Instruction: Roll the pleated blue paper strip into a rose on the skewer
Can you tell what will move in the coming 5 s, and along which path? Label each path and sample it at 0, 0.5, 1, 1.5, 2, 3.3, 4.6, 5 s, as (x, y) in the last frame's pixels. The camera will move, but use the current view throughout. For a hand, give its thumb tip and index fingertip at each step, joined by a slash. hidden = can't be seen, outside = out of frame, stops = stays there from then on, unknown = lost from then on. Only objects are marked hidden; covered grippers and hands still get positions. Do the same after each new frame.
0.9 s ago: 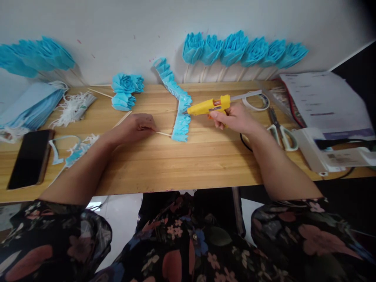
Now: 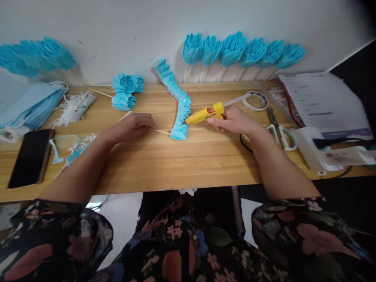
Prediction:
yellow hot glue gun: (207, 113) (205, 115) (209, 110) (204, 116) (208, 108) (206, 112) (213, 107) (208, 109)
right hand: (202, 122)/(216, 126) (200, 122)/(213, 128) (202, 119)/(214, 126) (198, 125)/(212, 129) (201, 116)/(214, 125) (200, 120)/(215, 128) (205, 115)/(217, 124) (202, 116)/(214, 124)

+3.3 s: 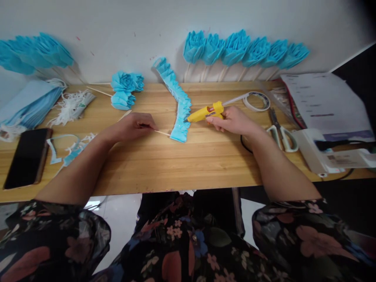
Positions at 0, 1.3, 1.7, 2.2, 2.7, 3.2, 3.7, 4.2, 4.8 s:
yellow hot glue gun: (207, 112) (215, 107) (209, 109) (212, 105) (209, 108) stops
right hand: (201, 120)/(216, 128) (206, 115)/(218, 124) (203, 116)/(214, 124) (204, 111)/(216, 123) (202, 115)/(214, 124) stops

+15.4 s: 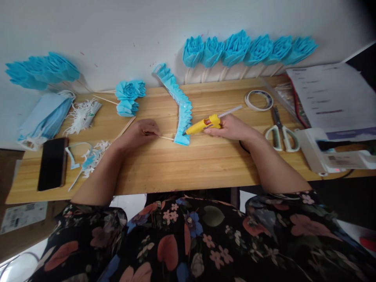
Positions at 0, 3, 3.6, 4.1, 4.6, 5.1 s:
wooden skewer: (162, 136) (154, 136) (162, 137) stops
left hand: (161, 135)/(160, 139) outside (160, 136)/(160, 136) (161, 136)/(161, 141) stops

